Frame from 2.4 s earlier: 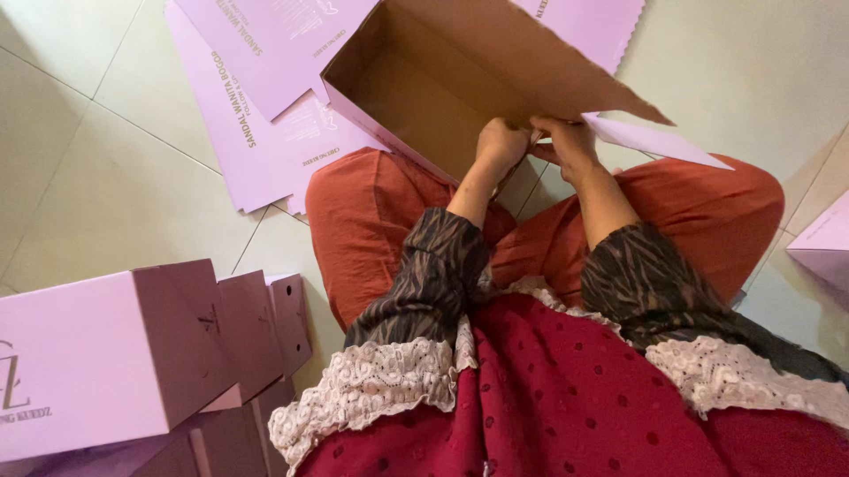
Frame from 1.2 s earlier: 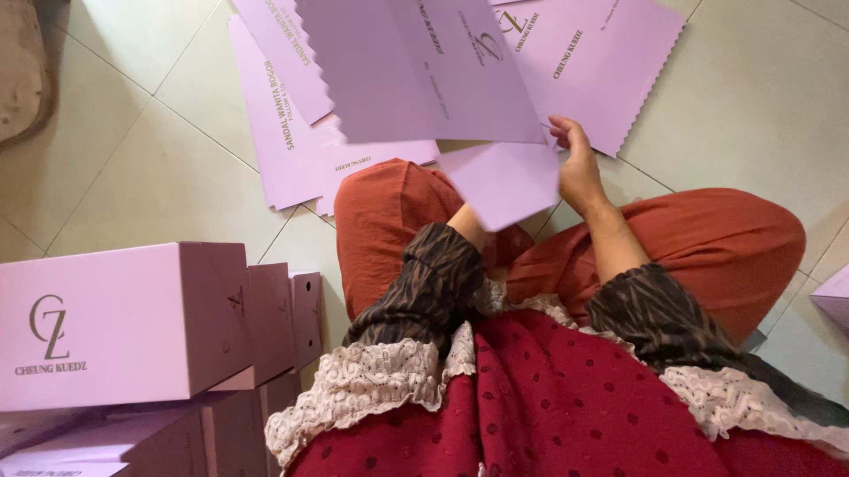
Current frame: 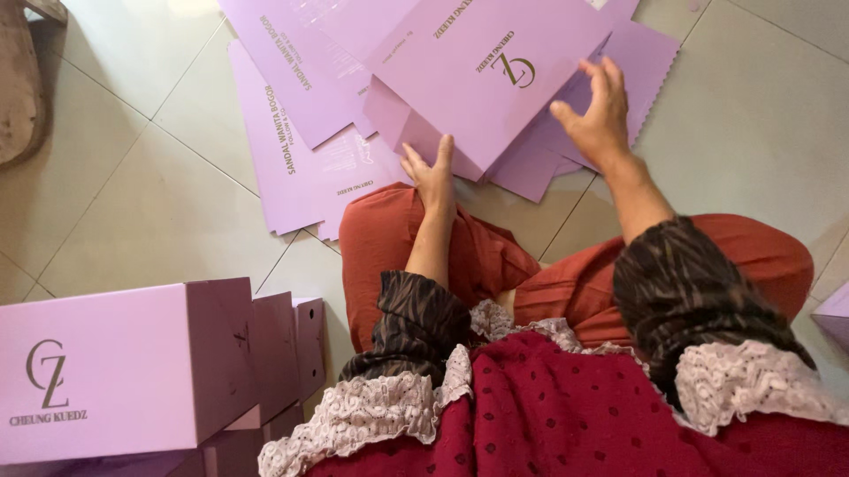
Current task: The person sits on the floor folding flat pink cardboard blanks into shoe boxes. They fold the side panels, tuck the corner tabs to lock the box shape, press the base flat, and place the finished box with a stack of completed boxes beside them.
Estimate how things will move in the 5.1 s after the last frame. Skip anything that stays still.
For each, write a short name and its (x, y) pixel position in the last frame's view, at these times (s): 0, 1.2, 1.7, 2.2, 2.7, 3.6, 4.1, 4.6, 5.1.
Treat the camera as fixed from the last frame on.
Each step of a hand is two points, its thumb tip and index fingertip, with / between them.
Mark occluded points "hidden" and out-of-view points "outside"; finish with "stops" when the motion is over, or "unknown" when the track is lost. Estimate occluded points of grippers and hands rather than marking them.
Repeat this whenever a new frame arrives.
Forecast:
pink cardboard shoe box: (478, 73) (526, 106) (521, 88) (532, 88) (567, 80) (541, 82) (541, 86) (537, 93) (538, 83)
left hand: (451, 141)/(404, 146) (424, 107)/(415, 99) (521, 168)/(440, 131) (520, 181)/(457, 117) (449, 122)/(432, 96) (438, 118)/(442, 111) (444, 104)/(421, 83) (468, 139)/(443, 93) (465, 123)/(436, 89)
right hand: (554, 108)/(585, 63) (569, 157)/(588, 179) (525, 195)/(524, 199) (645, 96)/(647, 97) (627, 85)/(614, 48) (561, 173)/(573, 74) (546, 166)/(538, 105) (531, 167)/(540, 105) (569, 126)/(571, 47)

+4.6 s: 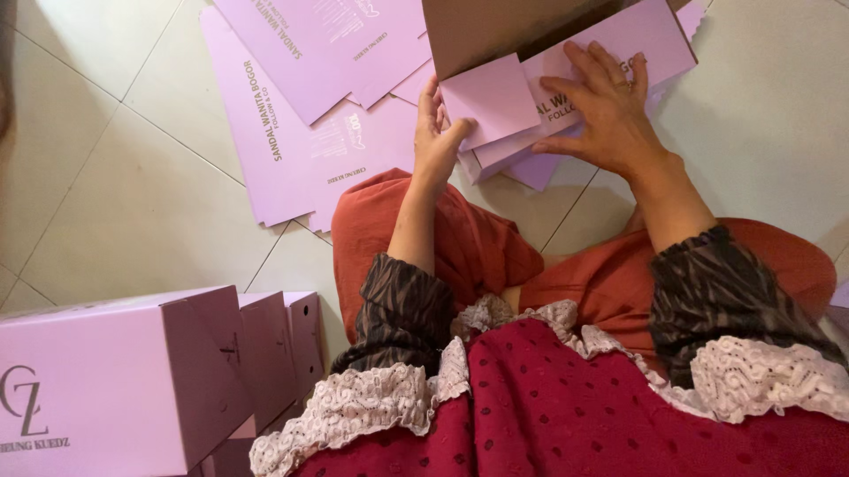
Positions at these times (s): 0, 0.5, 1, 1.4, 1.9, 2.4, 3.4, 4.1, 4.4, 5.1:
pink cardboard shoe box: (544, 73) (546, 60) (574, 120) (593, 125) (589, 129) (587, 128) (579, 119) (583, 112) (583, 118) (577, 125)
left hand: (467, 123)/(439, 71) (465, 108)/(432, 66) (410, 99)/(425, 65) (440, 96)/(449, 83) (463, 106)/(464, 59) (494, 100)/(496, 79) (490, 85)/(493, 76) (490, 82)/(493, 39) (487, 81)/(458, 27) (475, 85)/(462, 32)
right hand: (536, 155)/(547, 87) (578, 110)/(584, 18) (594, 200)/(605, 149) (734, 36)/outside (720, 51)/(713, 33) (734, 59)/(694, 39) (693, 65)/(692, 46) (710, 84)/(724, 51) (702, 77)/(719, 43) (699, 82)/outside

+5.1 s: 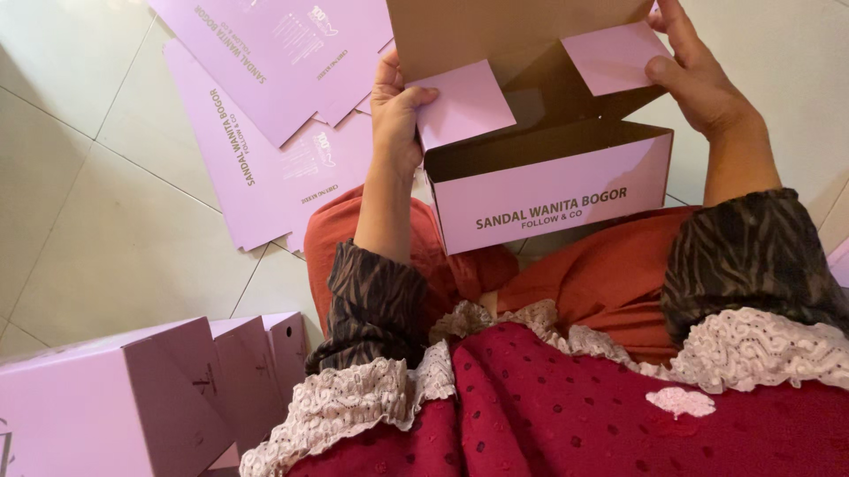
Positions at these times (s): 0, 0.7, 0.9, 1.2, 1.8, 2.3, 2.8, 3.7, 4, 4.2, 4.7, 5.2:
pink cardboard shoe box: (537, 126) (546, 134) (545, 133) (547, 138) (545, 136) (550, 117) (543, 177) (533, 249) (534, 250) (533, 255) (540, 276) (540, 277)
left hand: (432, 96)/(413, 46) (389, 92)/(402, 95) (413, 143)/(418, 86) (442, 153)/(437, 81) (422, 89)/(415, 49) (409, 16)/outside (344, 38)/(359, 32) (375, 178)/(379, 165) (370, 185)/(378, 168) (365, 195)/(365, 166) (372, 198)/(369, 203) (395, 222)/(385, 176)
right hand: (652, 74)/outside (652, 57)/(670, 36) (655, 43)/(668, 36) (676, 45)/(670, 38) (667, 23)/(674, 26) outside outside (592, 166)/(627, 94) (586, 170)/(616, 103) (588, 169)/(636, 106) (581, 184)/(596, 167) (576, 192)/(590, 181)

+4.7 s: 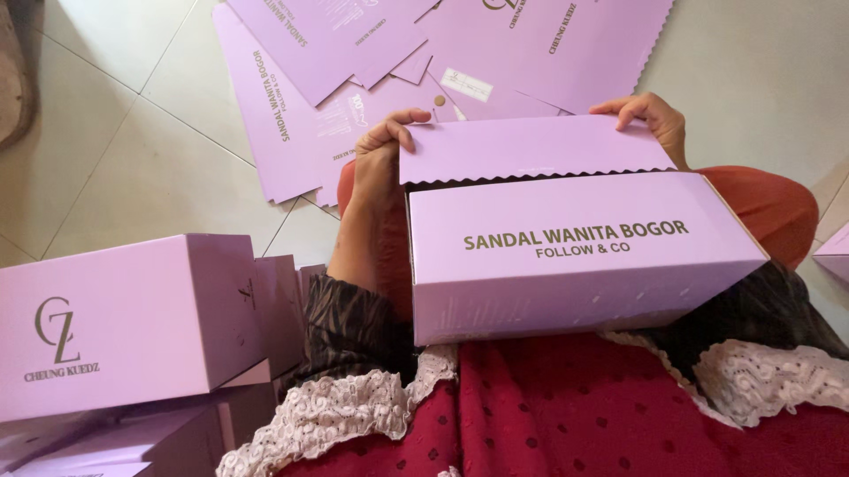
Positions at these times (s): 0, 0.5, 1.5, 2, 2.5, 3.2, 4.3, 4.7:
pink cardboard shoe box: (564, 225) (564, 226) (564, 254) (565, 280) (575, 280) (558, 243) (544, 252) (514, 266)
left hand: (407, 146)/(406, 147) (430, 163)/(424, 120) (422, 188)/(416, 167) (381, 381)/(384, 201) (405, 400)/(405, 217) (400, 318)/(391, 198) (364, 221)/(366, 192) (326, 188)/(360, 165)
right hand: (607, 139)/(622, 124) (601, 150)/(615, 139) (641, 166)/(641, 149) (659, 251)/(669, 228) (674, 255)/(700, 235) (738, 272)/(721, 152) (629, 376)/(737, 267) (609, 413)/(672, 367)

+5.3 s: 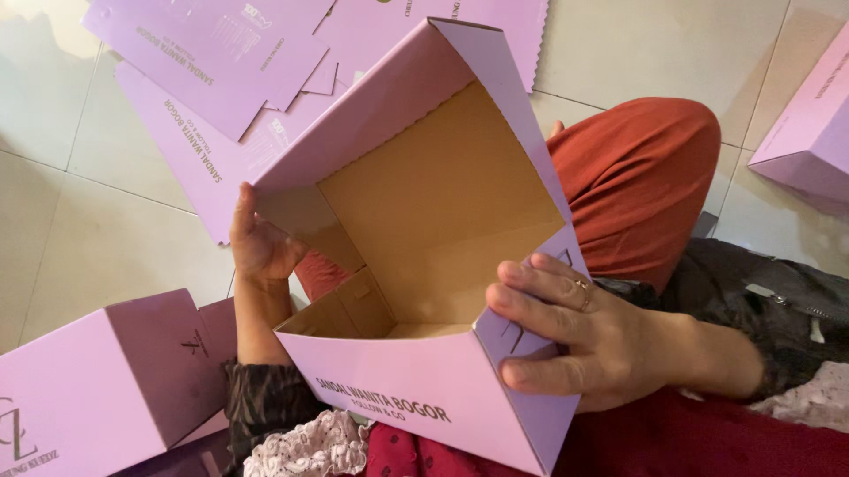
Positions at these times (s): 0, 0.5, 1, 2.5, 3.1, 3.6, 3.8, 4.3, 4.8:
pink cardboard shoe box: (424, 258) (439, 226) (467, 221) (521, 174) (529, 161) (557, 174) (536, 137) (512, 153) (476, 177)
left hand: (240, 186)/(291, 168) (287, 254)/(282, 218) (353, 276)/(314, 243) (519, 324)/(450, 222) (521, 283)/(490, 219) (546, 295)/(548, 246) (547, 288)/(477, 207) (464, 252)/(376, 190) (445, 266)/(415, 213)
right hand: (516, 399)/(507, 367) (565, 286)/(579, 166) (607, 266)/(627, 136) (571, 129)/outside (578, 45)/outside (543, 39)/outside (532, 40)/outside (488, 98)/(445, 40) (444, 150)/(417, 122)

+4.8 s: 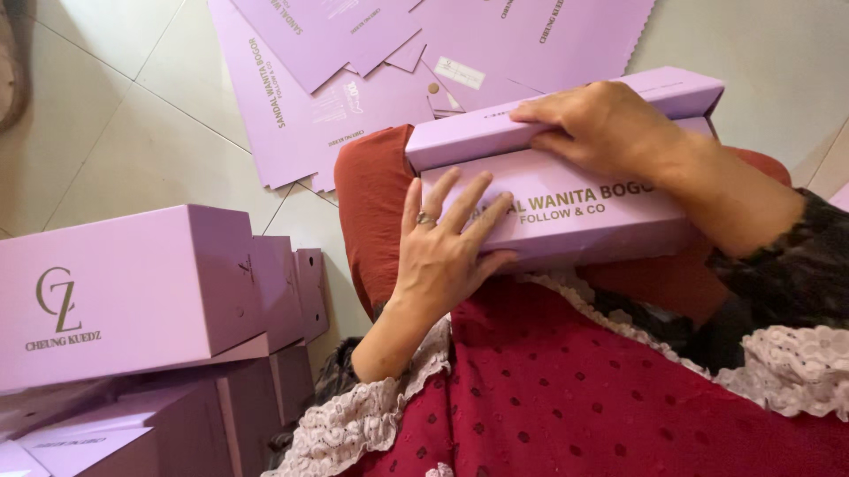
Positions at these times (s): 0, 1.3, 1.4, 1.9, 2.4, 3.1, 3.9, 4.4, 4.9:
pink cardboard shoe box: (564, 172) (560, 173) (560, 173) (553, 175) (572, 179) (656, 169) (695, 180) (698, 226) (725, 208)
left hand: (509, 251)/(500, 191) (517, 235)/(493, 140) (518, 233)/(496, 141) (512, 224)/(492, 149) (451, 299)/(404, 143) (555, 280)/(523, 120) (601, 275)/(610, 145) (632, 336)/(669, 207) (614, 302)/(600, 135)
right hand: (536, 141)/(517, 108) (654, 212)/(661, 96) (655, 205)/(662, 108) (645, 186)/(658, 129) (694, 202)/(705, 154) (755, 229)/(816, 141) (678, 241)/(720, 162) (721, 305)/(775, 125) (756, 266)/(848, 105)

